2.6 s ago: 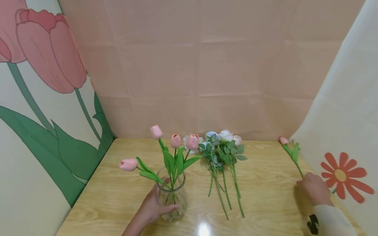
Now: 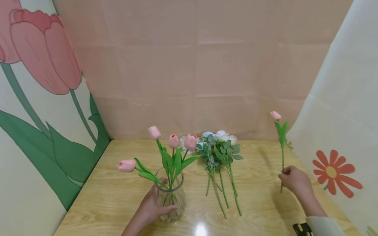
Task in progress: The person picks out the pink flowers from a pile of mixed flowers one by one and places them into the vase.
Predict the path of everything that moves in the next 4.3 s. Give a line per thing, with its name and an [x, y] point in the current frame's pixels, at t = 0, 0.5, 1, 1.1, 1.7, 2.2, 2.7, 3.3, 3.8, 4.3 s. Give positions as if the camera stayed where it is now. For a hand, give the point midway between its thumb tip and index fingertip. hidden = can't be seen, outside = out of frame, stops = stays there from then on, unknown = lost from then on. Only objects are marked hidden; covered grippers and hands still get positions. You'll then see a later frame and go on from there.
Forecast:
pink tulip: [282, 144] [275, 142] [269, 142] [267, 143] [256, 140] [246, 141] [243, 141] [237, 141] [228, 140] [220, 139]
right hand: [292, 173] [286, 172] [282, 173] [281, 173] [266, 174] [256, 176] [251, 177] [242, 180] [232, 181] [224, 181]

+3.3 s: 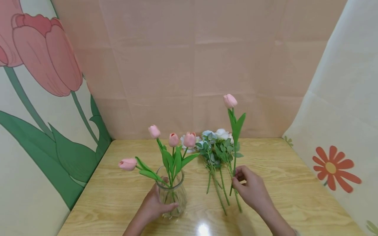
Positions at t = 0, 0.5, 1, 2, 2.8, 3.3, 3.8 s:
pink tulip: [236, 139] [227, 138] [220, 137] [202, 132] [187, 128] [180, 143] [187, 151]
right hand: [242, 177] [232, 178] [224, 178] [203, 172] [190, 165] [189, 172] [192, 178]

